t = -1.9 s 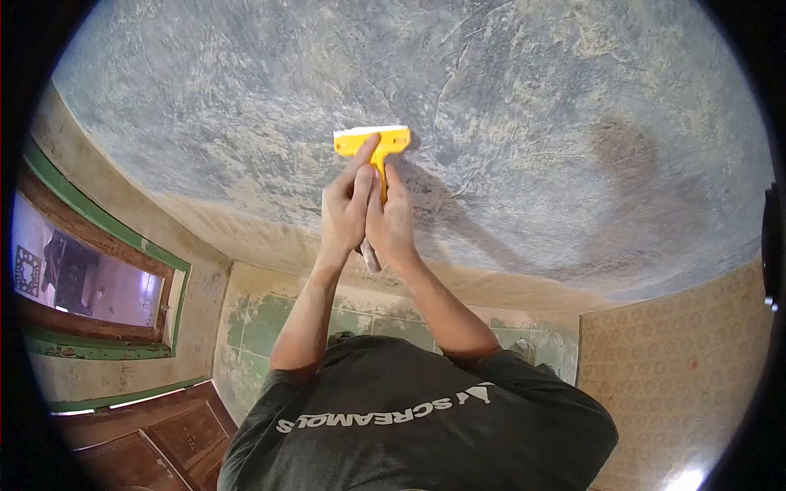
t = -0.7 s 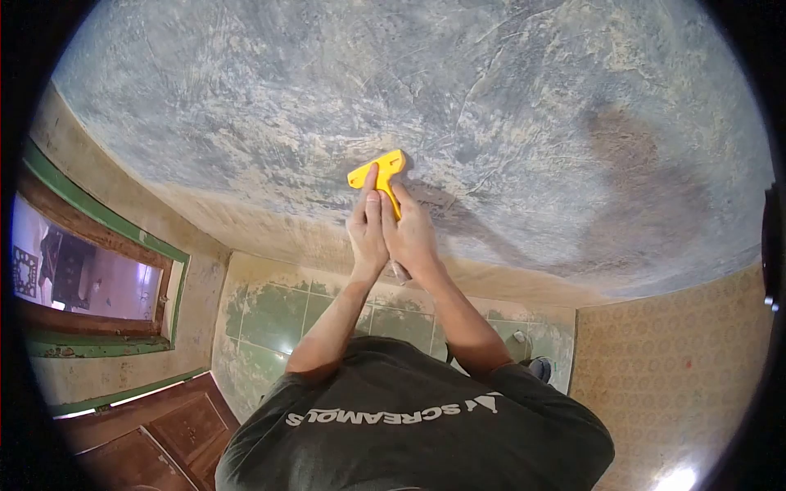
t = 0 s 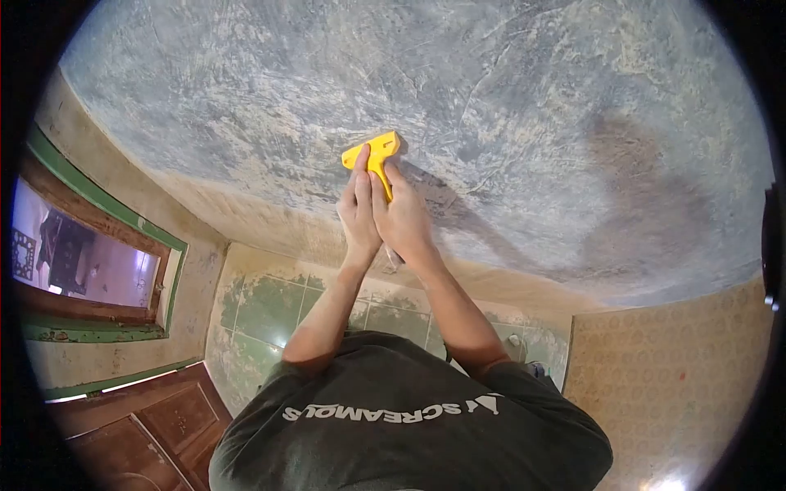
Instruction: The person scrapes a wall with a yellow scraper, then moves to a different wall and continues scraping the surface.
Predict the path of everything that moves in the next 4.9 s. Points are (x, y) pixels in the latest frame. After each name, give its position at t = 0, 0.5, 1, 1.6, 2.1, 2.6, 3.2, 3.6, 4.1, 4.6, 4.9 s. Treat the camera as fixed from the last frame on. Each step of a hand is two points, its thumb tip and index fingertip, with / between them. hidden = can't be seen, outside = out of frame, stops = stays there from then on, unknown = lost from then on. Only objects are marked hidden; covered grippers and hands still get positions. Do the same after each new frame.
yellow scraper: (376, 162) (375, 178) (420, 178) (453, 168) (471, 158) (456, 161) (443, 163) (440, 162) (431, 153) (423, 159) (432, 158)
metal putty knife: (393, 257) (391, 260) (399, 263) (440, 255) (450, 244) (432, 238) (423, 242) stops
left hand: (365, 172)/(364, 144) (369, 195)/(369, 169) (423, 201)/(415, 161) (461, 181)/(447, 159) (465, 176)/(456, 153) (457, 179)/(446, 155) (450, 173)/(435, 151) (444, 172)/(432, 151) (441, 169)/(426, 144) (440, 169)/(420, 154) (450, 168)/(431, 149)
right hand: (373, 178)/(379, 168) (380, 203)/(385, 186) (437, 195)/(435, 183) (497, 154)/(483, 187) (519, 153)/(497, 188) (493, 159)/(479, 184) (477, 151)/(458, 183) (473, 146)/(451, 175) (454, 135)/(439, 163) (437, 147)/(432, 167) (448, 146)/(442, 169)

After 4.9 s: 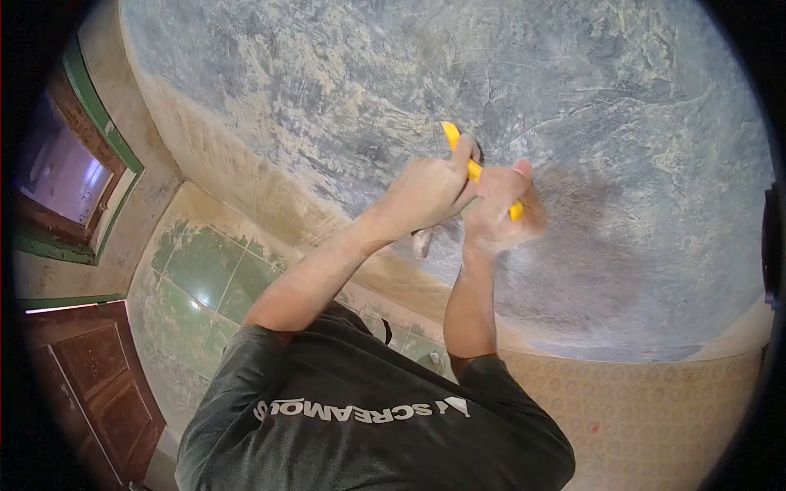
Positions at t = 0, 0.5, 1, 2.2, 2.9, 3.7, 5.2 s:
yellow scraper: (473, 168) (468, 179) (443, 174) (456, 180) (455, 188) stops
metal putty knife: (422, 241) (413, 245) (397, 240) (402, 243) (395, 246) (389, 245) (390, 241)
left hand: (480, 184)/(468, 158) (471, 195)/(465, 170) (454, 182)/(446, 158) (460, 191)/(454, 166) (451, 196)/(445, 171) (449, 207)/(451, 177) (451, 200)/(449, 175)
right hand: (503, 165)/(487, 183) (503, 179)/(485, 194) (480, 172)/(463, 183) (482, 180)/(462, 191) (498, 194)/(466, 202) (500, 213)/(462, 220) (505, 202)/(468, 215)

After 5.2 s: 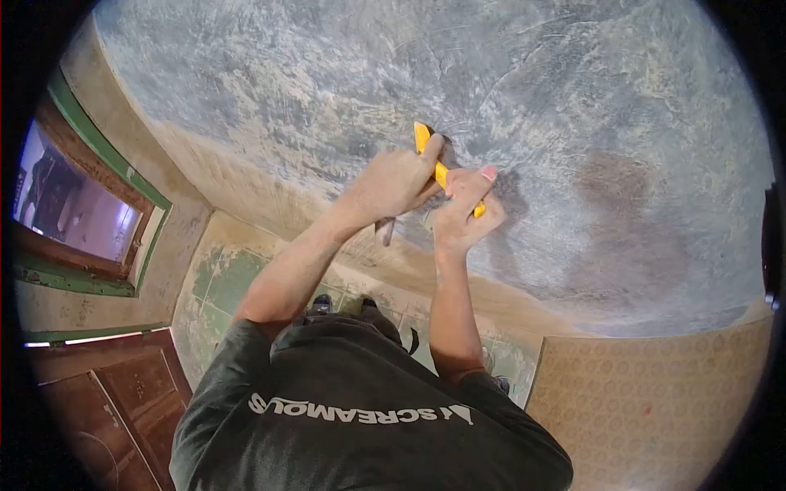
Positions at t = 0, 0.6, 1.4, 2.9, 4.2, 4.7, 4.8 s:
yellow scraper: (440, 171) (452, 171) (404, 168) (423, 173) (441, 173) (456, 171) (415, 175)
metal putty knife: (384, 230) (414, 237) (390, 233) (399, 239) (406, 237) (415, 241) (388, 240)
gray-green piece of sandpaper: (430, 221) hidden hidden hidden hidden (445, 218) (448, 216)
left hand: (439, 180)/(432, 156) (453, 184)/(449, 161) (425, 178)/(419, 164) (433, 184)/(423, 166) (446, 183)/(437, 158) (450, 179)/(442, 158) (419, 183)/(412, 165)
right hand: (484, 168)/(451, 189) (498, 176)/(463, 195) (435, 157)/(420, 176) (457, 175)/(442, 188) (482, 170)/(456, 189) (484, 171)/(457, 193) (436, 171)/(422, 193)

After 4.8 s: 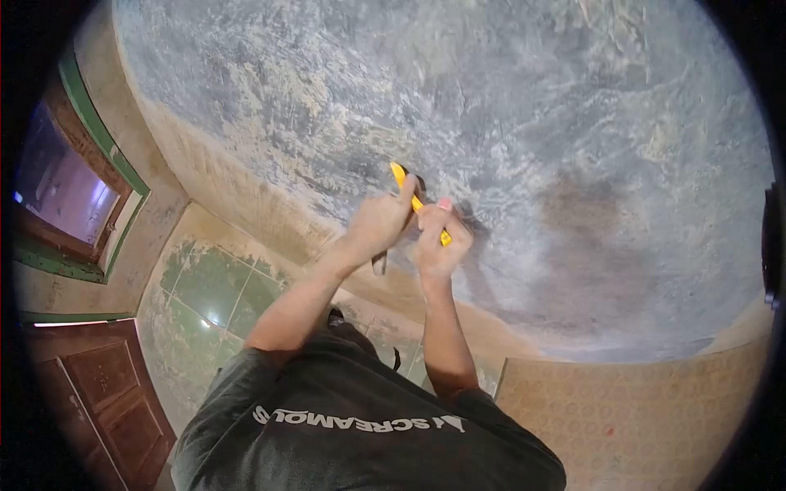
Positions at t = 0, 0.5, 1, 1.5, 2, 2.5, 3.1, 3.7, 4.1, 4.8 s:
yellow scraper: (415, 203) (476, 206) (477, 198) (459, 199) (426, 188) (438, 195) (403, 182) (398, 176) (426, 203) (398, 184)
metal putty knife: (379, 261) (420, 267) (422, 266) (406, 264) (379, 251) (384, 262) (357, 246) (357, 241) (366, 256) (346, 241)
gray-green piece of sandpaper: (449, 250) (461, 245) (461, 232) (446, 242) (411, 228) (427, 240) (391, 228) (391, 220) (412, 240) (384, 230)
left hand: (415, 209)/(411, 190) (464, 211)/(465, 193) (452, 212)/(465, 187) (452, 212)/(455, 184) (420, 198)/(428, 174) (420, 201)/(429, 176) (393, 188)/(394, 165) (394, 184)/(391, 167) (408, 206)/(411, 186) (398, 196)/(400, 173)
right hand: (440, 203)/(423, 223) (475, 219)/(467, 227) (493, 209)/(474, 229) (511, 210)/(481, 235) (475, 201)/(448, 220) (490, 201)/(454, 219) (441, 182)/(413, 204) (445, 182)/(418, 205) (472, 212)/(439, 231) (444, 192)/(414, 210)

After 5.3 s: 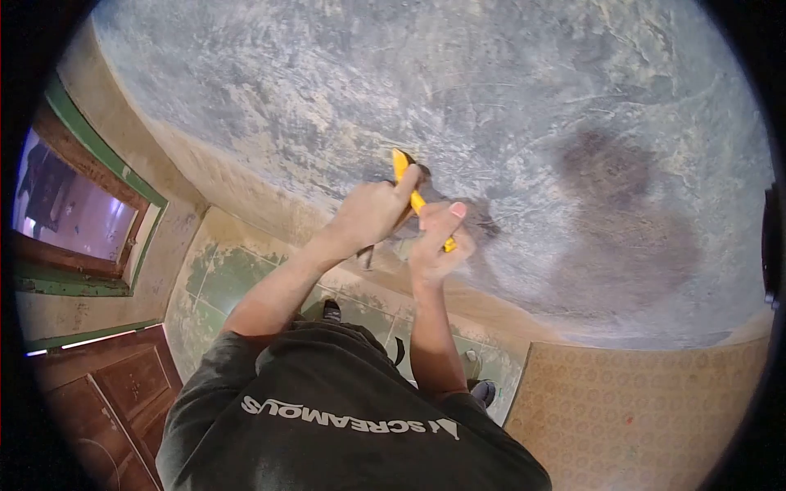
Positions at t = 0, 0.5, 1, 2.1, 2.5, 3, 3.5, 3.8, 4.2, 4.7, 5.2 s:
yellow scraper: (415, 199) (417, 197) (438, 205) (424, 209) (409, 205) (420, 207) (384, 179) (394, 200) (383, 214) (314, 226) (345, 223)
metal putty knife: (365, 257) (367, 255) (379, 258) (348, 247) (338, 240) (345, 240) (316, 225) (327, 241) (320, 258) (280, 270) (244, 246)
gray-green piece of sandpaper: (404, 248) (405, 243) (423, 247) (401, 252) (381, 242) (394, 247) (360, 226) (349, 242) (368, 273) hidden hidden
left hand: (413, 203)/(411, 180) (414, 201)/(416, 180) (428, 210)/(430, 186) (410, 209)/(422, 186) (397, 205)/(409, 181) (406, 203)/(420, 180) (375, 188)/(389, 166) (391, 207)/(405, 184) (364, 215)/(388, 196) (297, 229)/(292, 230) (294, 236)/(288, 233)
right hand: (457, 206)/(428, 226) (478, 218)/(442, 228) (486, 216)/(450, 238) (471, 227)/(432, 245) (458, 233)/(416, 244) (463, 230)/(424, 241) (436, 191)/(395, 216) (425, 232)/(390, 239) (420, 236)/(411, 227) (334, 247)/(322, 242) (338, 251)/(343, 243)

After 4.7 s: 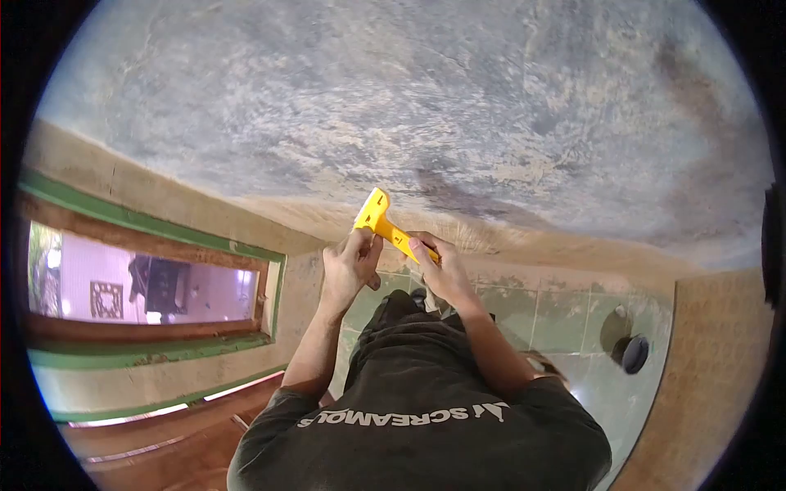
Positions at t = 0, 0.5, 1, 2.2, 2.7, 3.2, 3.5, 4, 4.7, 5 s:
yellow scraper: (391, 231) (425, 217) (377, 179) (393, 180) (394, 174) (397, 165) (393, 166) (396, 158) (394, 158) (407, 167)
metal putty knife: (372, 280) (340, 269) (336, 222) (334, 236) (336, 241) (335, 227) (339, 231) (340, 226) (340, 222) (354, 222)
left hand: (377, 239)/(371, 241) (382, 245)/(378, 244) (377, 181)/(386, 188) (383, 192)/(399, 200) (388, 179)/(409, 192) (394, 174)/(402, 198) (392, 171)/(400, 194) (395, 161)/(410, 190) (394, 148)/(412, 183) (410, 164)/(425, 193)
right hand: (413, 243)/(405, 242) (427, 245)/(431, 236) (364, 210)/(388, 195) (372, 203)/(399, 182) (378, 201)/(402, 183) (379, 194)/(410, 176) (376, 191)/(406, 175) (385, 183)/(421, 164) (375, 182)/(408, 163) (391, 193)/(419, 174)

